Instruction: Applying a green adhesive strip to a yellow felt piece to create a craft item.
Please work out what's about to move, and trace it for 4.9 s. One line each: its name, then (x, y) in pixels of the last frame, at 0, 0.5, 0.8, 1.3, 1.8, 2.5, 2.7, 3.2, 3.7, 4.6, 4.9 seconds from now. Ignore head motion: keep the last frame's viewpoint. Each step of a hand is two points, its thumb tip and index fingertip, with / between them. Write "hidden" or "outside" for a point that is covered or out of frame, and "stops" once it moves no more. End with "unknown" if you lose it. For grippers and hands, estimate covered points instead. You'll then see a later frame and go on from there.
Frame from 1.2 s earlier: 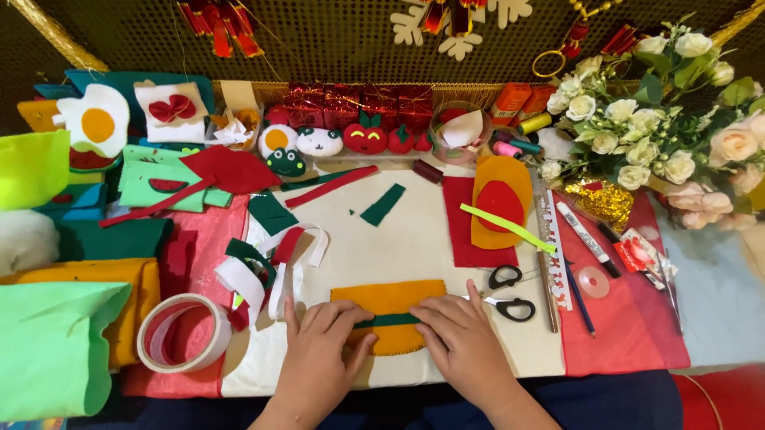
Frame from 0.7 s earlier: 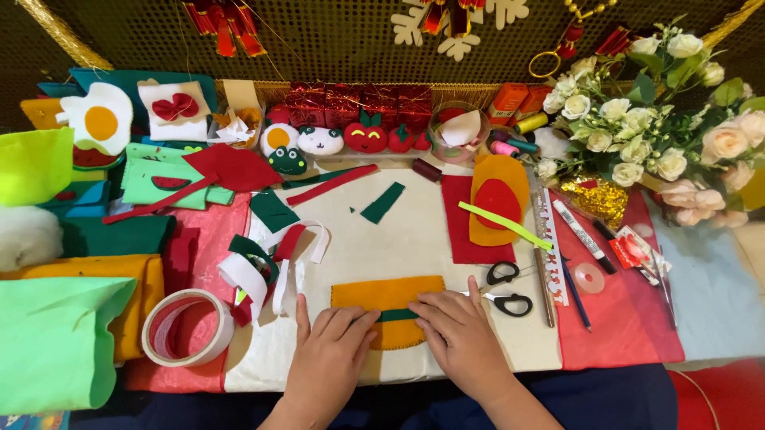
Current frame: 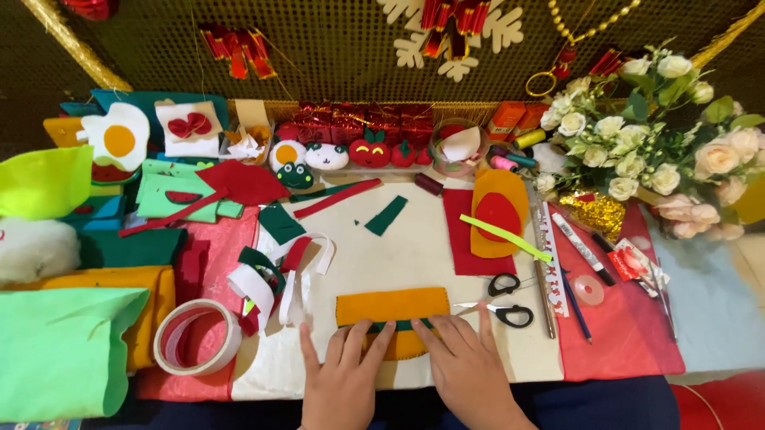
left hand: (367, 355)/(390, 324) (376, 350)/(386, 326) (373, 351)/(390, 312) (358, 351)/(375, 313) (412, 384)/(380, 315) (358, 338)/(342, 312) (365, 340)/(350, 303) (408, 381)/(366, 307) (374, 352)/(320, 306) (375, 349)/(357, 335) (373, 335)/(362, 341)
right hand: (437, 348)/(415, 322) (438, 347)/(418, 320) (438, 344)/(413, 312) (414, 350)/(400, 314) (405, 369)/(408, 317) (437, 326)/(437, 309) (440, 324)/(434, 305) (410, 356)/(408, 300) (459, 334)/(441, 310) (423, 353)/(421, 333) (397, 356)/(407, 362)

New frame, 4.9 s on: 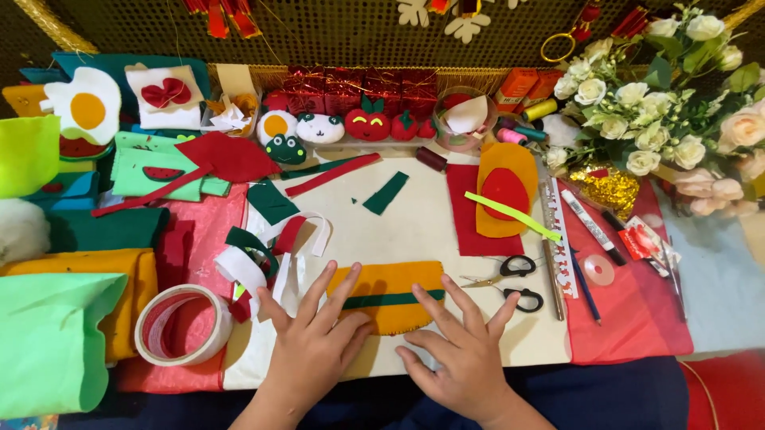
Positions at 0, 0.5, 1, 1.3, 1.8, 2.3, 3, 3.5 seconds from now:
curled dark green felt strip: (250, 242) (250, 242) (250, 242) (250, 242) (250, 242) (250, 242) (250, 242) (184, 221)
left hand: (373, 321)/(361, 327) (379, 320)/(373, 327) (371, 326)/(374, 327) (406, 379)/(403, 362) (298, 259)/(282, 261) (220, 107)/(222, 112) (271, 169)/(236, 117) (177, 220)/(182, 207)
right hand: (399, 343)/(409, 348) (392, 336)/(400, 345) (403, 345)/(414, 364) (409, 367)/(407, 374) (447, 340)/(425, 326) (437, 322)/(426, 316) (428, 326)/(420, 323) (429, 329)/(421, 327)

